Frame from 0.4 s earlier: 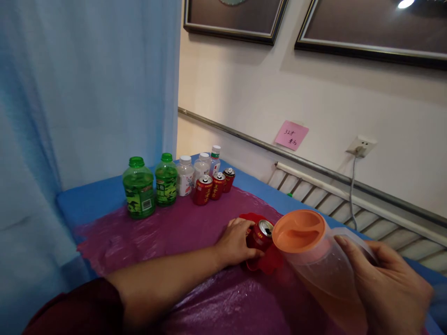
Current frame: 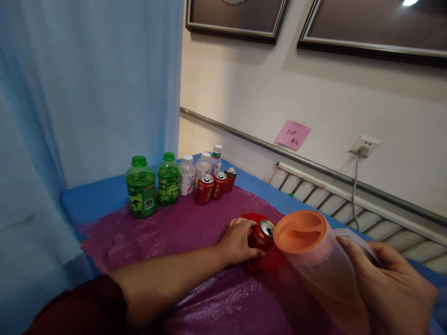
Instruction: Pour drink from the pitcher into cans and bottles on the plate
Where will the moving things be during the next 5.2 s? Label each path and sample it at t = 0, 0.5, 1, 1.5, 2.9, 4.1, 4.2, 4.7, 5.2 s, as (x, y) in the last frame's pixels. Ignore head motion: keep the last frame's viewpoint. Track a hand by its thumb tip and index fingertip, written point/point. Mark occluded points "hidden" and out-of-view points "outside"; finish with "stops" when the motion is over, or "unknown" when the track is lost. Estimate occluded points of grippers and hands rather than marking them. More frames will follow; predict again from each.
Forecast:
clear pitcher with orange lid: (321, 267) (321, 267) (320, 268) (320, 268) (313, 260) (330, 250) stops
red drink can: (262, 235) (262, 236) (262, 236) (263, 236) (261, 234) (262, 230) (261, 229) (266, 235) (271, 237)
left hand: (266, 259)/(259, 229) (265, 259)/(259, 230) (265, 260)/(259, 230) (265, 259)/(258, 230) (264, 257)/(258, 227) (262, 245)/(260, 221) (262, 244)/(260, 220) (261, 246)/(263, 220) (261, 250)/(265, 223)

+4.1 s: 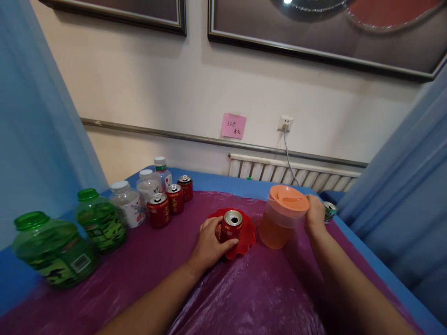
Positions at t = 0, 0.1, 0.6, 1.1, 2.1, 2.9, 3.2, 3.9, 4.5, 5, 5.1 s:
red drink can: (230, 228) (230, 227) (234, 231) (238, 230) (341, 223) (338, 216) (340, 224) stops
left hand: (234, 241)/(227, 221) (234, 240)/(226, 220) (233, 242)/(229, 219) (235, 246)/(231, 220) (229, 230)/(226, 213) (228, 231)/(227, 215) (229, 231)/(228, 217) (211, 212)/(206, 203) (200, 201)/(197, 196) (197, 205)/(196, 201) (198, 206)/(195, 202)

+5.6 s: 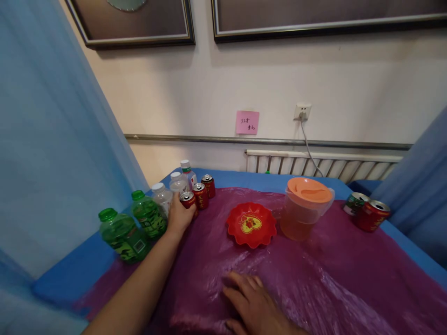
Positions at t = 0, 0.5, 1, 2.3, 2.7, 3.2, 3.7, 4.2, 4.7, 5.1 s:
clear pitcher with orange lid: (303, 209) (303, 209) (303, 209) hidden (296, 207) (296, 213) (293, 215) stops
red drink can: (188, 203) (194, 204) (239, 205) (245, 211) (247, 212) (249, 214) (251, 216) stops
left hand: (193, 204)/(183, 191) (203, 205)/(187, 196) (250, 204)/(237, 193) (250, 215)/(243, 201) (252, 219)/(245, 202) (253, 221)/(246, 205) (255, 224)/(247, 208) stops
right hand: (225, 333)/(220, 292) (243, 334)/(234, 300) (276, 302)/(264, 278) unknown

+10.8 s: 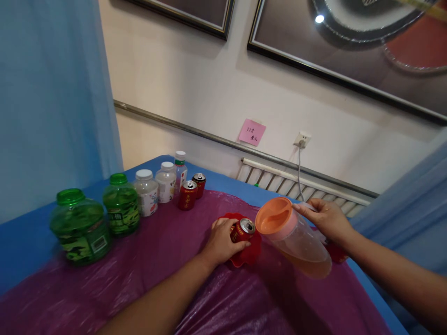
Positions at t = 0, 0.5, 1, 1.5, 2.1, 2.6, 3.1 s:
clear pitcher with orange lid: (292, 237) (291, 237) (287, 238) (283, 226) (289, 231) (296, 226) (296, 226)
red drink can: (242, 233) (243, 233) (241, 232) (240, 229) (237, 223) (243, 229) (257, 248)
left hand: (248, 246)/(241, 224) (248, 246)/(241, 224) (248, 245)/(240, 224) (243, 237)/(238, 219) (242, 229)/(234, 214) (247, 239)/(240, 219) (250, 258)/(256, 228)
right hand: (293, 205)/(312, 217) (292, 205)/(310, 217) (292, 207)/(312, 220) (311, 208)/(314, 223) (324, 222)/(318, 236) (286, 257)/(292, 238) (253, 261)/(262, 234)

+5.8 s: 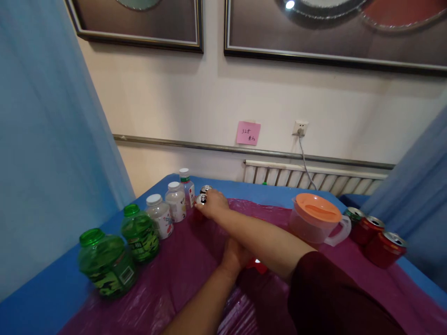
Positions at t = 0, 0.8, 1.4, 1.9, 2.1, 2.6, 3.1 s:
clear pitcher with orange lid: (312, 221) (312, 221) (312, 221) (308, 223) (309, 223) (319, 232) (318, 230)
red drink can: (200, 207) (262, 225) (258, 224) (257, 225) (257, 225) (259, 228) (263, 233)
right hand: (195, 204)/(205, 197) (269, 225)/(263, 205) (317, 241)/(325, 224) (342, 211)/(341, 226) (337, 205)/(343, 221) (331, 200)/(347, 214) (321, 198)/(338, 209)

